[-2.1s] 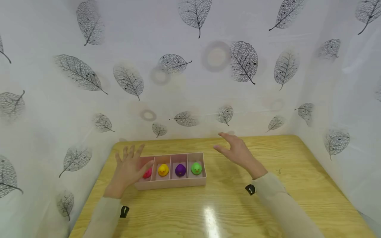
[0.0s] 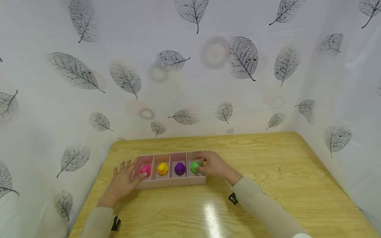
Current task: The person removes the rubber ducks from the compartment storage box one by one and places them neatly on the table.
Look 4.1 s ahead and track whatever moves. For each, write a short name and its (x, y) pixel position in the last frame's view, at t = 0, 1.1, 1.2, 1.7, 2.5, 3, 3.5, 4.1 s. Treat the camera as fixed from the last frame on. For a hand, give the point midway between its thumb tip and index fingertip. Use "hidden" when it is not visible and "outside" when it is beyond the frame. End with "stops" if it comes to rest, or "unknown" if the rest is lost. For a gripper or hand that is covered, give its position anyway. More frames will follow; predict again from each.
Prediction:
green rubber duck: (195, 167) (196, 167) (196, 167) (196, 167) (196, 161) (196, 157) (201, 155) (213, 153)
right hand: (195, 164) (195, 168) (195, 168) (195, 168) (194, 163) (196, 159) (200, 156) (212, 154)

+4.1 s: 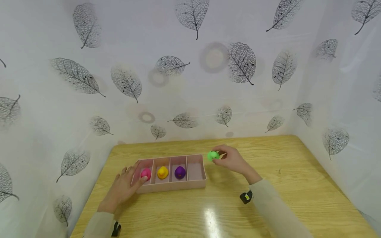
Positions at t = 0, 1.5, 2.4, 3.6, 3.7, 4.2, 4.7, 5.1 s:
green rubber duck: (213, 156) (229, 160) (229, 161) hidden hidden (230, 160) stops
right hand: (212, 157) (229, 160) (229, 160) (214, 154) (210, 154) (196, 158) (187, 162) (181, 166)

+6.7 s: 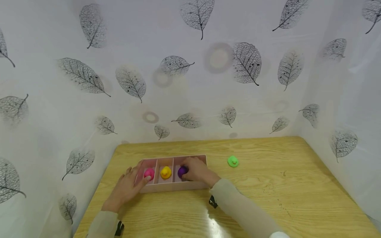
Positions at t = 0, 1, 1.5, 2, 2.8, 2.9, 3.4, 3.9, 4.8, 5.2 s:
purple rubber duck: (183, 172) (183, 171) (185, 163) (189, 158) (203, 154) (204, 154) (214, 151) (226, 149) (245, 154) (247, 156)
right hand: (180, 173) (181, 172) (183, 165) (186, 160) (200, 155) (202, 155) (211, 152) (224, 149) (245, 153) (247, 156)

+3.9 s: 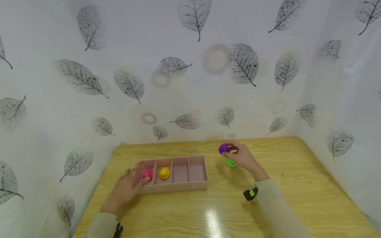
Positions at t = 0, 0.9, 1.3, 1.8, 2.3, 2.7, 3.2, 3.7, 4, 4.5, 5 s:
purple rubber duck: (224, 149) (243, 154) (245, 156) (245, 159) stops
right hand: (222, 149) (243, 153) (245, 156) (245, 159) (245, 161) (244, 162) (244, 157) (231, 150) (221, 150) (205, 154) (192, 157)

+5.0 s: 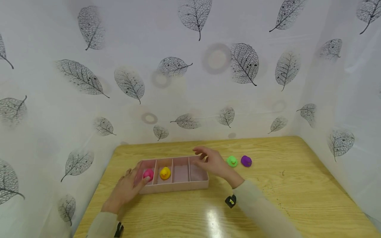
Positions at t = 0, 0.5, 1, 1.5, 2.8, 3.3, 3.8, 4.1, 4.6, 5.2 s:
yellow rubber duck: (165, 173) (165, 173) (165, 173) (165, 173) (164, 173) (164, 172) (164, 172) (164, 172) (164, 169) (169, 163)
right hand: (193, 157) (182, 161) (175, 165) (168, 169) (162, 175) (162, 175) (163, 173) (162, 173) (163, 169) (166, 164)

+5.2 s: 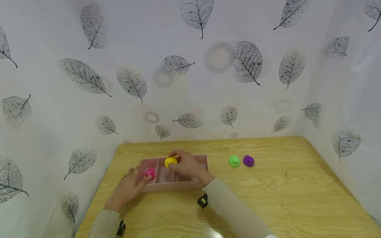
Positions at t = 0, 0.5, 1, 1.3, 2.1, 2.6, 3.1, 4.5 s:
yellow rubber duck: (171, 162) (180, 155) (188, 151) (196, 151) (223, 149) (242, 148) (253, 151) (262, 156)
right hand: (168, 163) (176, 156) (186, 153) (193, 152) (222, 148) (241, 147) (253, 149) (263, 157)

